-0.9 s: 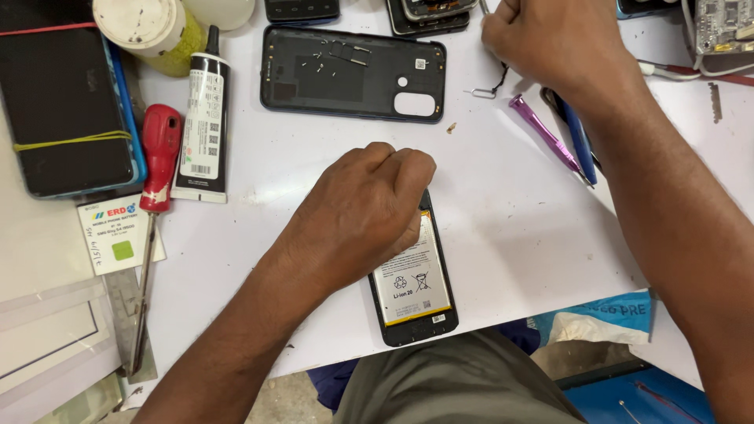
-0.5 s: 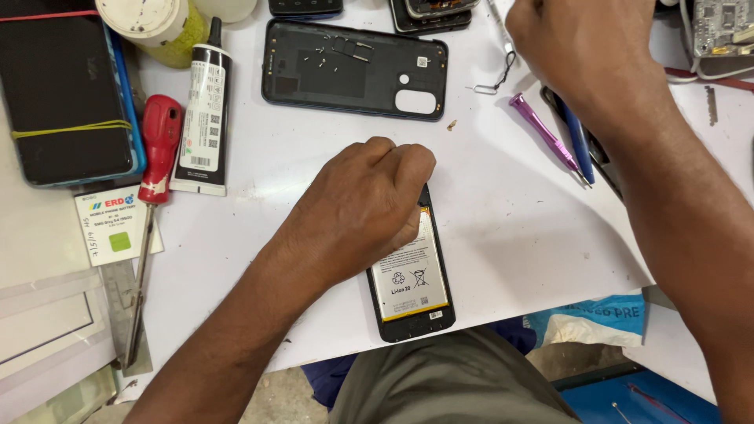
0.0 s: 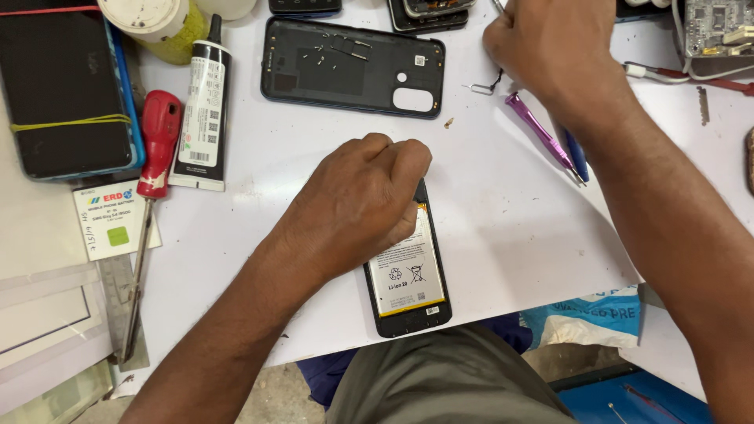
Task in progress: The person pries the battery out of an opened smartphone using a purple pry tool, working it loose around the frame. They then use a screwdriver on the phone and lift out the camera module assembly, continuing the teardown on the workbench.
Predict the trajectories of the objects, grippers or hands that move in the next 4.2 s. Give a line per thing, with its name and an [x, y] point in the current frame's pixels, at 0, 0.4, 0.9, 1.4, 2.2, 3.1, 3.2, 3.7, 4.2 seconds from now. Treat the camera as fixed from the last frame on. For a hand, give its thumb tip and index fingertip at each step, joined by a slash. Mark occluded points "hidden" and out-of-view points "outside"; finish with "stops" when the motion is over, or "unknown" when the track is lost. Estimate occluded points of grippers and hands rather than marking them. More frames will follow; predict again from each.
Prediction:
thin metal pry tool: [500, 8] [545, 44] [626, 108] [502, 184] [498, 194] [495, 177] [493, 180] [467, 174] [455, 170]
left hand: [397, 195]/[403, 179] [393, 191]/[402, 179] [400, 197]/[407, 170] [405, 194]/[407, 168] [411, 203]/[409, 168] [420, 215]/[425, 135] [421, 215]/[429, 124] [421, 212]/[437, 118] [385, 171]/[396, 96]
right hand: [515, 23]/[519, 26] [630, 17]/[631, 33] [700, 61]/[666, 70] [483, 194]/[479, 184] [464, 203]/[471, 196] [463, 193]/[460, 169] [455, 201]/[449, 162] [444, 217]/[433, 161] [439, 217]/[419, 154]

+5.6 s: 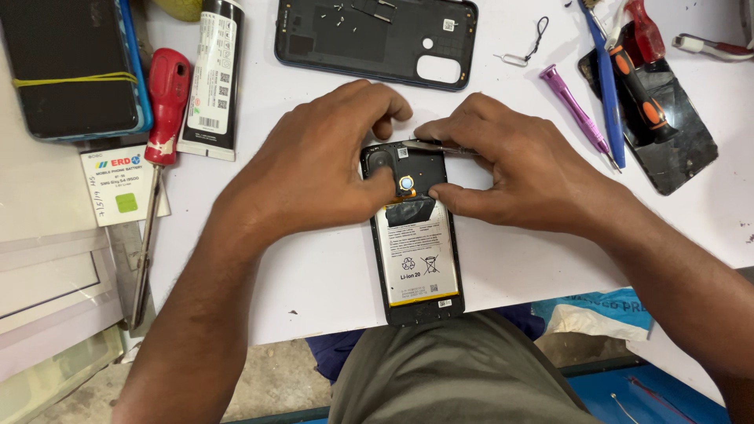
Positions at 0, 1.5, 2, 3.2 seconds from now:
thin metal pry tool: [457, 150] [468, 144] [461, 143] [496, 125]
black camera and motherboard cover plate: [404, 168] [406, 163] [410, 161] [443, 145]
left hand: [385, 172]/[396, 119] [380, 140]/[387, 100] [381, 136]/[389, 98] [386, 102]/[393, 105]
right hand: [443, 196]/[425, 135] [440, 174]/[432, 133] [441, 193]/[425, 128] [477, 179]/[463, 109]

